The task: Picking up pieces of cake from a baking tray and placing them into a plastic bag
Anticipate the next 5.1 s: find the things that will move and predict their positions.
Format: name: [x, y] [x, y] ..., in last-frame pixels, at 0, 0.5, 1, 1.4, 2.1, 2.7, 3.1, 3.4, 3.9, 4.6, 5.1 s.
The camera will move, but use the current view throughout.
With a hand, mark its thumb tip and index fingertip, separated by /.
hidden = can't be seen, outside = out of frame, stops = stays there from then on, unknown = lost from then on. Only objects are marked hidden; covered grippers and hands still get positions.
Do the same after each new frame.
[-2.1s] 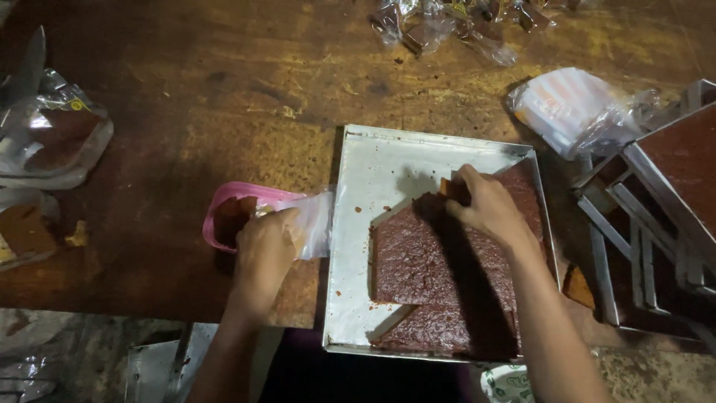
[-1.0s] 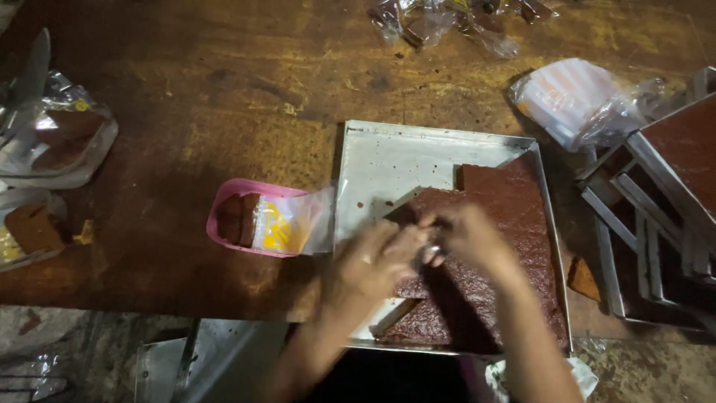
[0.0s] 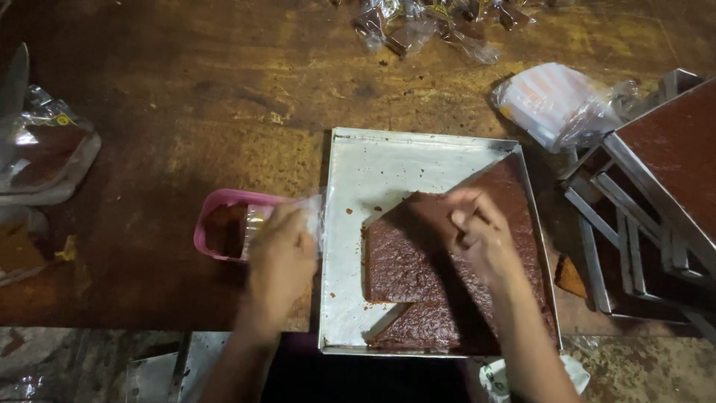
triangular brown cake slice: [439, 215] [397, 229] [370, 230] [416, 252] hidden hidden hidden hidden hidden hidden hidden
clear plastic bag with yellow print: [296, 218] [374, 222] [368, 229] [410, 245] hidden hidden hidden hidden hidden hidden hidden
triangular brown cake slice: [397, 213] [397, 213] [397, 213] [397, 213] [397, 216] [389, 256] [359, 214] [414, 258] hidden hidden hidden
clear plastic bag with yellow print: hidden [277, 234] [277, 234] [289, 224] [298, 227] [309, 212] [361, 218] [411, 245] hidden hidden hidden
triangular brown cake slice: hidden hidden hidden hidden hidden [425, 207] [425, 207] [424, 206] [424, 205] [392, 243] [394, 241]
clear plastic bag with yellow print: hidden hidden hidden hidden hidden hidden [279, 235] [283, 226] [299, 224] [322, 188] [350, 231]
left hand: [297, 225]/[306, 225] [379, 258]/[398, 215] [396, 290]/[423, 241] [330, 244]/[339, 226] [284, 221]/[293, 213] [361, 261]/[363, 207] [392, 264]/[412, 224] [341, 237]/[354, 227] [285, 220]/[282, 221] [344, 245]/[355, 203] [366, 260]/[385, 214]
right hand: [451, 216]/[462, 194] [395, 247]/[409, 237] [388, 265]/[389, 228] [432, 245]/[423, 245] [408, 239]/[410, 210] [388, 278]/[377, 251] [389, 257]/[388, 240] [421, 231]/[413, 232] [413, 224]/[401, 201] [410, 260]/[404, 235] [392, 254]/[407, 244]

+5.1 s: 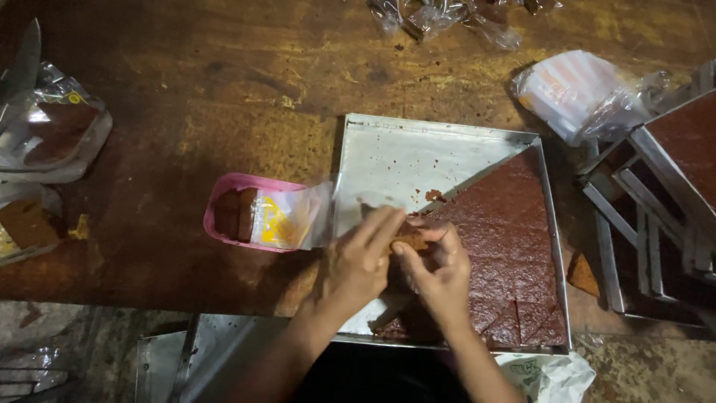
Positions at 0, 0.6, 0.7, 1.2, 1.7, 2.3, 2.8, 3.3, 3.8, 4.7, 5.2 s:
triangular brown cake slice: [407, 235] [400, 248] [399, 236] [412, 205] [401, 200] [451, 187] hidden hidden hidden hidden hidden
clear plastic bag with yellow print: [364, 224] [358, 245] [388, 230] [416, 203] [404, 200] [458, 183] hidden hidden hidden hidden hidden
triangular brown cake slice: [391, 229] [391, 229] [391, 229] [391, 229] [391, 229] [391, 229] [390, 229] [405, 244] [399, 210] hidden hidden
clear plastic bag with yellow print: [288, 217] [288, 217] [288, 217] [288, 217] [288, 217] [308, 215] [308, 215] [313, 197] [391, 208] hidden hidden
clear plastic bag with yellow print: hidden hidden hidden hidden hidden hidden hidden hidden [290, 218] [309, 211] [306, 210]
left hand: [377, 253]/[400, 207] [393, 262]/[401, 267] [391, 262]/[393, 264] [401, 267]/[432, 226] [399, 234]/[429, 217] [313, 215]/[316, 191] [300, 212]/[290, 208] [343, 238]/[352, 211] [394, 256]/[413, 209] [297, 223]/[306, 188] [287, 217]/[294, 209]
right hand: [403, 248]/[420, 238] [387, 259]/[390, 244] [393, 255]/[406, 240] [401, 263]/[405, 246] [399, 265]/[411, 249] [446, 199]/[445, 186] [406, 256]/[362, 233] [429, 241]/[420, 229] [401, 238]/[417, 232] [406, 232]/[398, 215] [401, 260]/[405, 227]

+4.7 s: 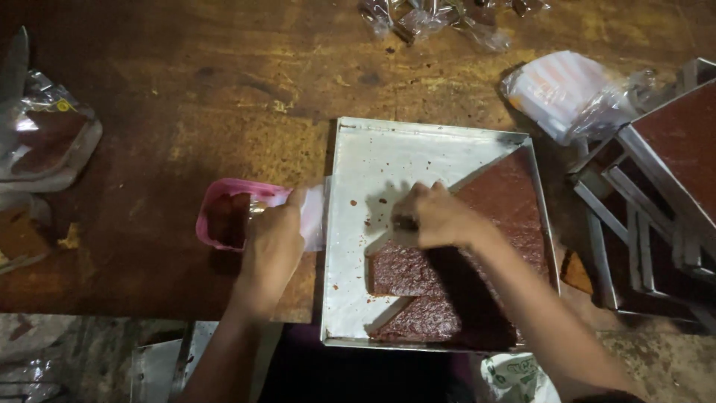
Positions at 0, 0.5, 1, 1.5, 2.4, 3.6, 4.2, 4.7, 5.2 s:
triangular brown cake slice: [405, 229] [412, 231] [394, 248] [364, 205] hidden hidden hidden hidden hidden
clear plastic bag with yellow print: [302, 215] [298, 214] [317, 208] [368, 210] hidden hidden hidden hidden hidden
triangular brown cake slice: [385, 269] [385, 269] hidden hidden [381, 269] [367, 200] hidden hidden hidden
clear plastic bag with yellow print: hidden hidden hidden [279, 225] [305, 212] [369, 204] hidden hidden hidden
triangular brown cake slice: hidden hidden hidden hidden hidden hidden [396, 286] [396, 248] [385, 256]
clear plastic bag with yellow print: hidden hidden hidden hidden hidden [282, 224] [299, 216] [301, 212] [308, 203]
left hand: [290, 227]/[299, 192] [280, 221]/[287, 214] [354, 262]/[367, 206] [396, 271]/[423, 233] [295, 212]/[289, 208] [378, 259]/[403, 204] [301, 206]/[297, 186] [294, 212]/[292, 209] [368, 250]/[364, 202]
right hand: [399, 234]/[391, 218] [395, 263]/[398, 229] [394, 261]/[387, 245] [397, 253]/[400, 249] [384, 286]/[366, 260] [388, 241]/[398, 220] [483, 129]/[476, 111] [387, 270]/[392, 262] [394, 279]/[385, 255]

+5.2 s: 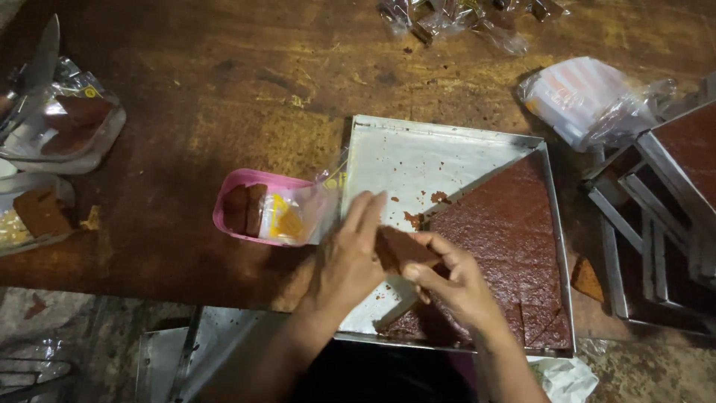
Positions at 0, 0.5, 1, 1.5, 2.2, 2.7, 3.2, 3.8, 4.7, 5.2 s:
triangular brown cake slice: [403, 251] [395, 206] hidden hidden hidden hidden hidden hidden hidden hidden
clear plastic bag with yellow print: [327, 196] [400, 207] hidden hidden hidden hidden hidden hidden hidden hidden
triangular brown cake slice: hidden hidden [458, 210] [452, 208] [409, 238] [401, 214] hidden hidden hidden hidden
clear plastic bag with yellow print: hidden [296, 215] [322, 206] [319, 206] [335, 191] [401, 217] hidden hidden hidden hidden
triangular brown cake slice: hidden hidden [410, 320] [410, 320] [410, 320] [409, 319] [407, 318] [426, 252] hidden hidden
clear plastic bag with yellow print: hidden hidden hidden hidden hidden [299, 210] [320, 204] [331, 193] hidden hidden
left hand: [382, 246]/[381, 198] [424, 259]/[447, 234] [318, 203]/[319, 180] [300, 201]/[300, 201] [385, 255]/[396, 199] [411, 276]/[438, 228] [303, 219]/[312, 203] [361, 238]/[374, 198] [332, 215]/[320, 190] [300, 198]/[305, 194]
right hand: [408, 275]/[399, 252] [393, 241]/[396, 229] [506, 142]/[499, 121] [446, 233]/[452, 209] [406, 267]/[406, 234] [446, 183]/[424, 188] [419, 331]/[418, 310] [441, 267]/[423, 237] [462, 152]/[473, 124] [452, 246]/[452, 217]

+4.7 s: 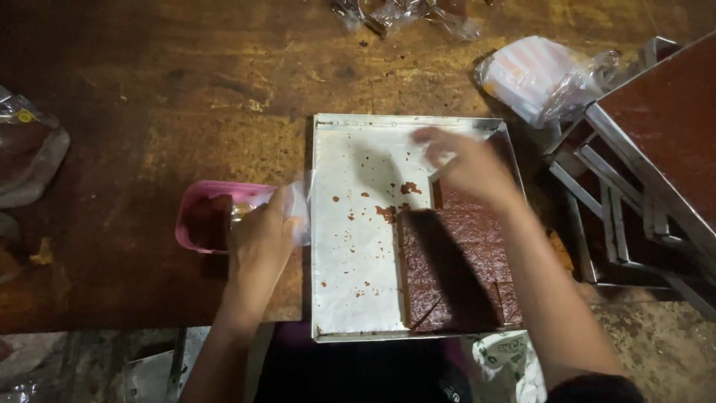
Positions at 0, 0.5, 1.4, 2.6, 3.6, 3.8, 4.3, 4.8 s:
triangular brown cake slice: [415, 224] [418, 212] [381, 215] hidden hidden hidden hidden hidden
clear plastic bag with yellow print: [289, 208] [286, 211] [359, 206] hidden hidden hidden hidden hidden
triangular brown cake slice: hidden hidden hidden [424, 233] [382, 202] [374, 206] hidden hidden
clear plastic bag with yellow print: hidden hidden [261, 222] [286, 209] [371, 200] [375, 207] hidden hidden
clear plastic bag with yellow print: hidden hidden hidden hidden [267, 218] [267, 218] [288, 207] [287, 210]
left hand: [299, 219]/[285, 195] [266, 205]/[270, 201] [378, 256]/[394, 211] [269, 203]/[266, 205] [388, 251]/[404, 203] [394, 257]/[414, 222] [283, 204]/[283, 185] [272, 207]/[274, 205]
right hand: [417, 141]/[425, 112] [424, 235]/[421, 206] [390, 235]/[409, 224] [425, 255]/[435, 234] [385, 239]/[399, 227] [375, 252]/[379, 236] [460, 129]/[467, 74] [437, 274]/[415, 253]

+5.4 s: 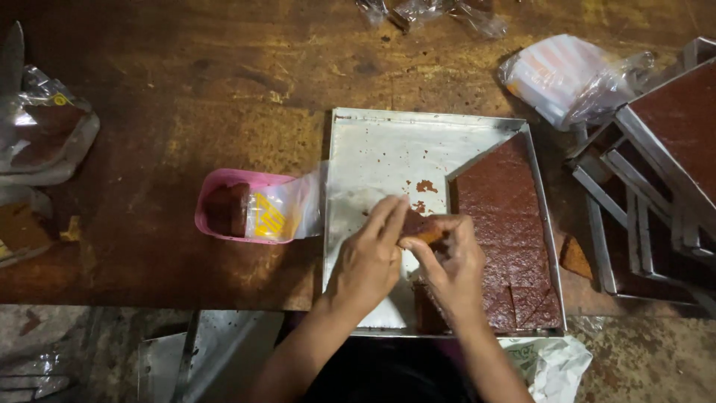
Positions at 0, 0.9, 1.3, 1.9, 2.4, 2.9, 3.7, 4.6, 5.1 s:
triangular brown cake slice: hidden [445, 270] [438, 260] [419, 240] [378, 221] hidden hidden hidden hidden
clear plastic bag with yellow print: [282, 209] [302, 200] [305, 200] [373, 198] [382, 224] hidden hidden hidden hidden
triangular brown cake slice: hidden [432, 297] [432, 297] hidden hidden [432, 300] [408, 239] hidden hidden
clear plastic bag with yellow print: hidden hidden hidden [289, 208] [289, 208] [305, 199] [345, 207] hidden hidden
triangular brown cake slice: hidden hidden hidden hidden hidden hidden hidden [464, 314] [437, 260]
clear plastic bag with yellow print: hidden hidden hidden hidden hidden hidden [286, 207] [309, 201] [305, 199]
left hand: [388, 252]/[403, 202] [308, 215]/[309, 189] [300, 195]/[292, 203] [393, 265]/[405, 213] [414, 284]/[441, 245] [287, 209]/[296, 192] [382, 263]/[391, 201] [303, 206]/[297, 182] [280, 200]/[290, 195]
right hand: [406, 242]/[427, 225] [441, 185]/[439, 161] [438, 290]/[445, 267] [398, 261]/[417, 239] [418, 249]/[404, 232] [433, 269]/[417, 234] [402, 254]/[417, 233] [487, 194]/[501, 139] [437, 298]/[439, 275]

